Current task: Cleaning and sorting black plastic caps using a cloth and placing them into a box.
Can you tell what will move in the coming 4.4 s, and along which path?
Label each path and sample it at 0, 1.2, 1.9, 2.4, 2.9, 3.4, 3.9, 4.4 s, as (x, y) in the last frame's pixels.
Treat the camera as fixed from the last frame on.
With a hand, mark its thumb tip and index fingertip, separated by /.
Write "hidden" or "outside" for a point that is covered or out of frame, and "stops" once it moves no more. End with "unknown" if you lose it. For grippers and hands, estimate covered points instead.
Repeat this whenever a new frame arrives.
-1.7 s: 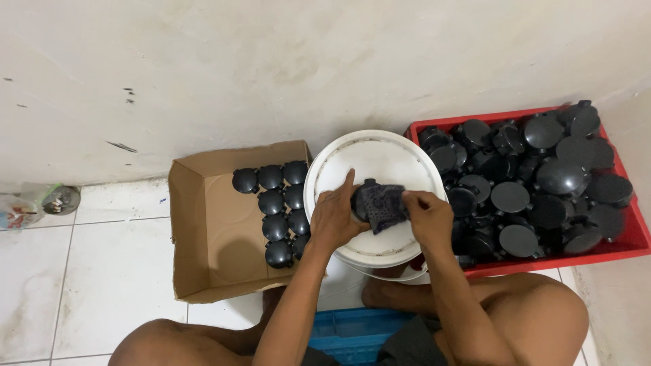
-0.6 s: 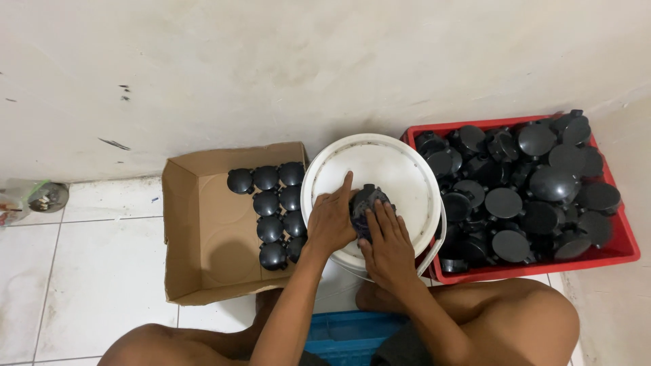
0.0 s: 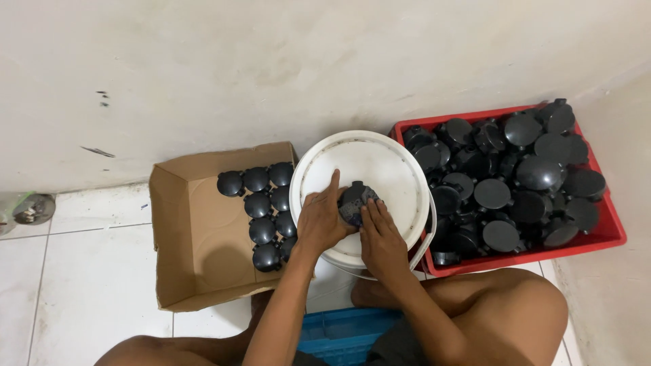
dark patterned cloth: (355, 211) (362, 208) (361, 201) (362, 209) (356, 210) (355, 197) stops
right hand: (362, 227)/(362, 206) (353, 237)/(362, 206) (354, 222)/(366, 192) (351, 239)/(360, 207) (342, 245)/(347, 212) (337, 228)/(341, 198) (344, 215)/(350, 187) (352, 216)/(363, 189)

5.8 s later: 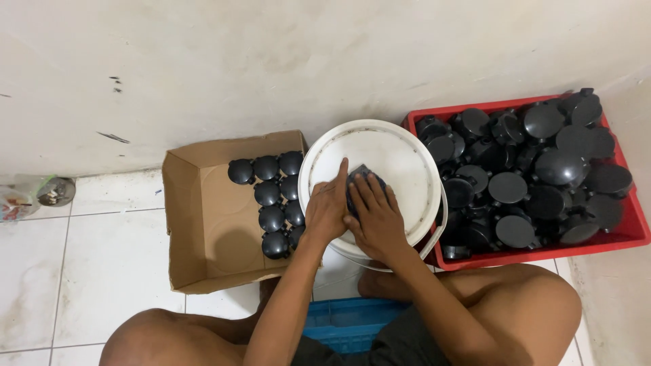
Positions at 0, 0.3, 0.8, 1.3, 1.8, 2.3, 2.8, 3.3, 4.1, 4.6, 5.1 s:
dark patterned cloth: (361, 183) (371, 197) (365, 201) (422, 194) (396, 202) (385, 188) (385, 198) (391, 191) (407, 215) (411, 211) (391, 206)
round black plastic cap: (363, 191) (364, 192) (372, 193) (377, 191) (380, 208) (373, 204) (364, 195) (368, 200) (375, 207) (377, 202) (377, 201)
left hand: (348, 211)/(343, 161) (354, 214)/(345, 161) (354, 215)/(357, 164) (383, 213)/(380, 178) (392, 227)/(390, 186) (394, 220)/(383, 189) (377, 204)/(370, 183) (376, 194)/(372, 191) (385, 201)/(378, 201) (384, 207)/(378, 190) (379, 210)/(380, 184)
right hand: (343, 217)/(351, 185) (359, 223)/(372, 193) (363, 226)/(358, 209) (436, 194)/(416, 195) (406, 207)/(391, 181) (396, 198)/(386, 180) (389, 208)/(386, 198) (396, 200)/(396, 181) (398, 210)/(399, 217) (402, 203)/(410, 202) (378, 214)/(388, 201)

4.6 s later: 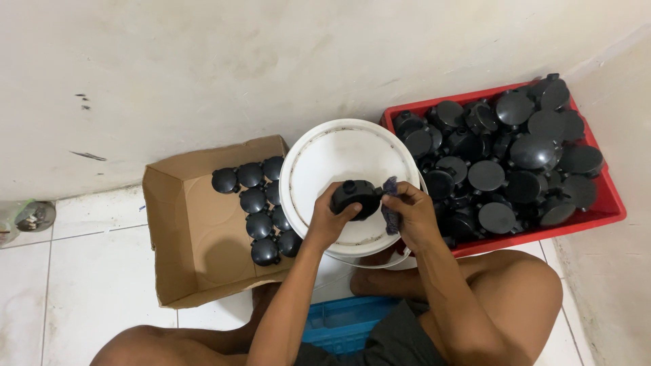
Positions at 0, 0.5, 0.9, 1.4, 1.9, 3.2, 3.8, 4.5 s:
dark patterned cloth: (391, 205) (369, 202) (373, 208) (370, 194) (360, 194) (373, 192) (376, 188) (408, 183)
round black plastic cap: (356, 199) (356, 198) (362, 197) (358, 200) (341, 192) (338, 185) (350, 191) (356, 190)
left hand: (363, 204)/(357, 187) (359, 206)/(358, 181) (364, 205)/(364, 184) (359, 210)/(362, 186) (348, 199)/(339, 178) (336, 184)/(329, 179) (351, 196)/(341, 185) (342, 188)/(343, 176)
right hand: (381, 198)/(389, 197) (357, 210)/(365, 197) (366, 203)/(376, 203) (370, 205)/(365, 178) (363, 201)/(360, 188) (387, 198)/(389, 180) (377, 201)/(384, 172) (410, 179)/(415, 168)

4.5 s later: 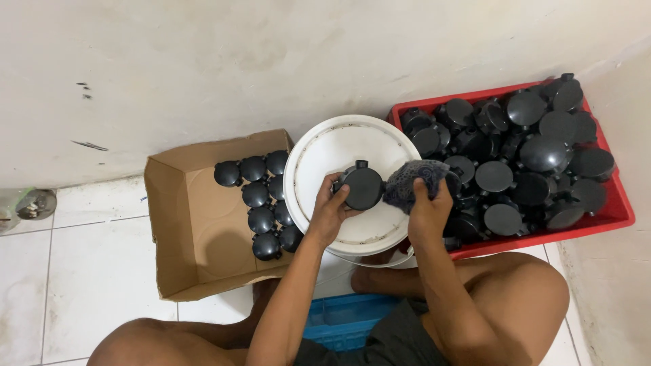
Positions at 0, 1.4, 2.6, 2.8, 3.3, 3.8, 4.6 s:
dark patterned cloth: (415, 183) (357, 191) (388, 197) (390, 197) (377, 208) stops
round black plastic cap: (361, 188) (351, 184) (343, 182) (356, 184) (361, 185) (359, 185) (223, 187)
left hand: (347, 185)/(348, 174) (332, 184)/(337, 161) (335, 182)/(331, 163) (354, 198)/(339, 167) (353, 213)/(348, 165) (356, 216)/(335, 167) (225, 211)/(182, 190)
right hand: (417, 179)/(423, 167) (333, 237)/(340, 198) (384, 201)/(392, 178) (389, 196)/(388, 180) (381, 194)/(388, 180) (367, 190)/(390, 165) (225, 194)/(229, 175)

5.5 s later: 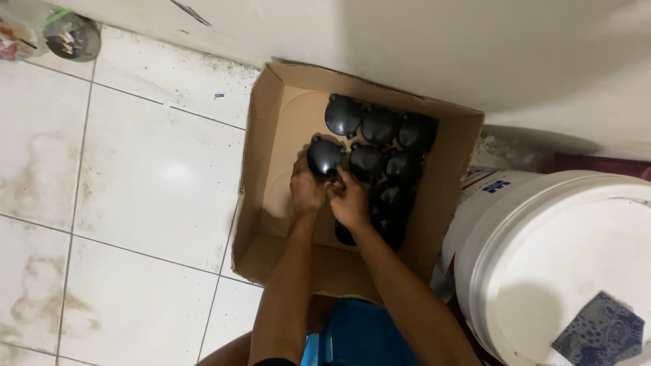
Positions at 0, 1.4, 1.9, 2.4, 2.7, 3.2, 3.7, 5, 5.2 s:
dark patterned cloth: (600, 330) (600, 330) (600, 330) (600, 330) (600, 330) (600, 330) (600, 330) (600, 330) (603, 317)
round black plastic cap: (324, 156) (335, 149) (346, 153) stops
round black plastic cap: outside outside outside outside outside outside outside (643, 301) (639, 293)
left hand: (330, 182)/(305, 150) (361, 182)/(335, 146) (492, 229)/(521, 182) outside outside outside outside (647, 345)/outside (636, 322)/outside
right hand: (329, 186)/(338, 167) (366, 181)/(374, 160) (522, 258)/(552, 216) outside outside outside outside outside (624, 354)/outside

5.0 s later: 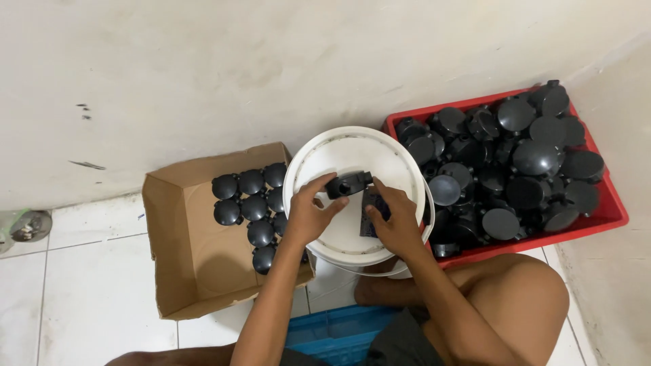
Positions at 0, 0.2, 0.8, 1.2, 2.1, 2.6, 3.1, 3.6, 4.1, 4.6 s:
dark patterned cloth: (373, 213) (372, 211) (360, 197) (364, 219) (388, 206) (395, 209) (395, 184) (357, 190) (360, 196) (368, 208)
round black plastic cap: (348, 184) (344, 181) (345, 191) (345, 191) (351, 190) stops
left hand: (347, 201)/(335, 173) (343, 194)/(333, 171) (350, 202)/(346, 183) (349, 202)/(355, 193) (357, 213)/(353, 194) (357, 217)/(340, 171) (357, 219)/(344, 171) (352, 215)/(337, 168) (348, 216)/(329, 164) (346, 214)/(329, 165)
right hand: (371, 206)/(374, 178) (364, 217)/(377, 179) (364, 204)/(363, 196) (364, 197)/(365, 199) (393, 194)/(395, 201) (392, 200)/(393, 194) (375, 199)/(372, 173) (351, 207)/(354, 178) (351, 215)/(361, 183) (355, 227)/(362, 197)

